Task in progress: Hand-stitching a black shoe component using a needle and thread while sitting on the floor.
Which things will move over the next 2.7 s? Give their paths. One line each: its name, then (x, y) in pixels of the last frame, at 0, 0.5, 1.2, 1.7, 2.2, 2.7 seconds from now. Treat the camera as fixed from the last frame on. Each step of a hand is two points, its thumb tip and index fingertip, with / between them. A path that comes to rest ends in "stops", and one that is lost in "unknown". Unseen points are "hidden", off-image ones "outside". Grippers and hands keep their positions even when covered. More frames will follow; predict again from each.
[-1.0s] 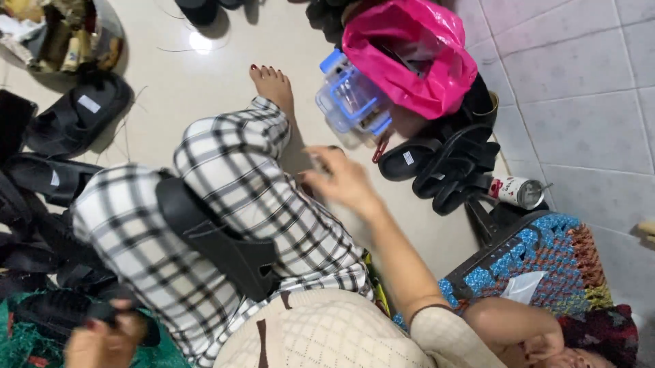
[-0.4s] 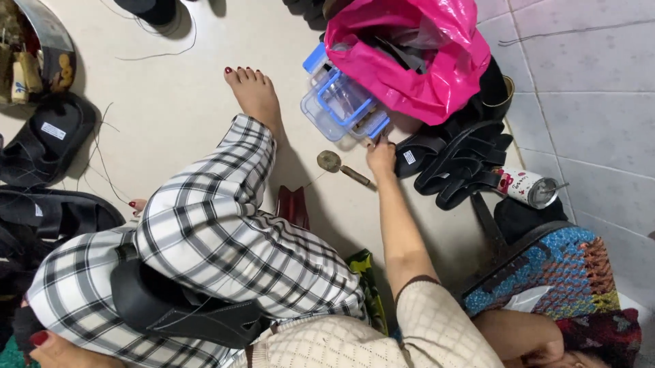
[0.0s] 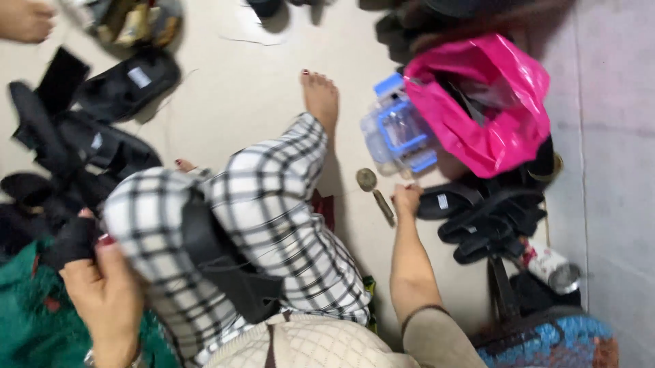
red-handled thread snips: (395, 168) (411, 200) (333, 211) (317, 209) (316, 206) (333, 193)
left hand: (113, 252)/(97, 223) (284, 218)/(273, 222) (330, 254)/(317, 256) (348, 265)/(337, 265) (345, 269)/(335, 268) (304, 246)/(303, 244)
right hand: (399, 186)/(409, 189) (411, 209)/(412, 195) (338, 217)/(337, 189) (325, 210)/(324, 197) (327, 207)/(322, 194) (342, 199)/(337, 181)

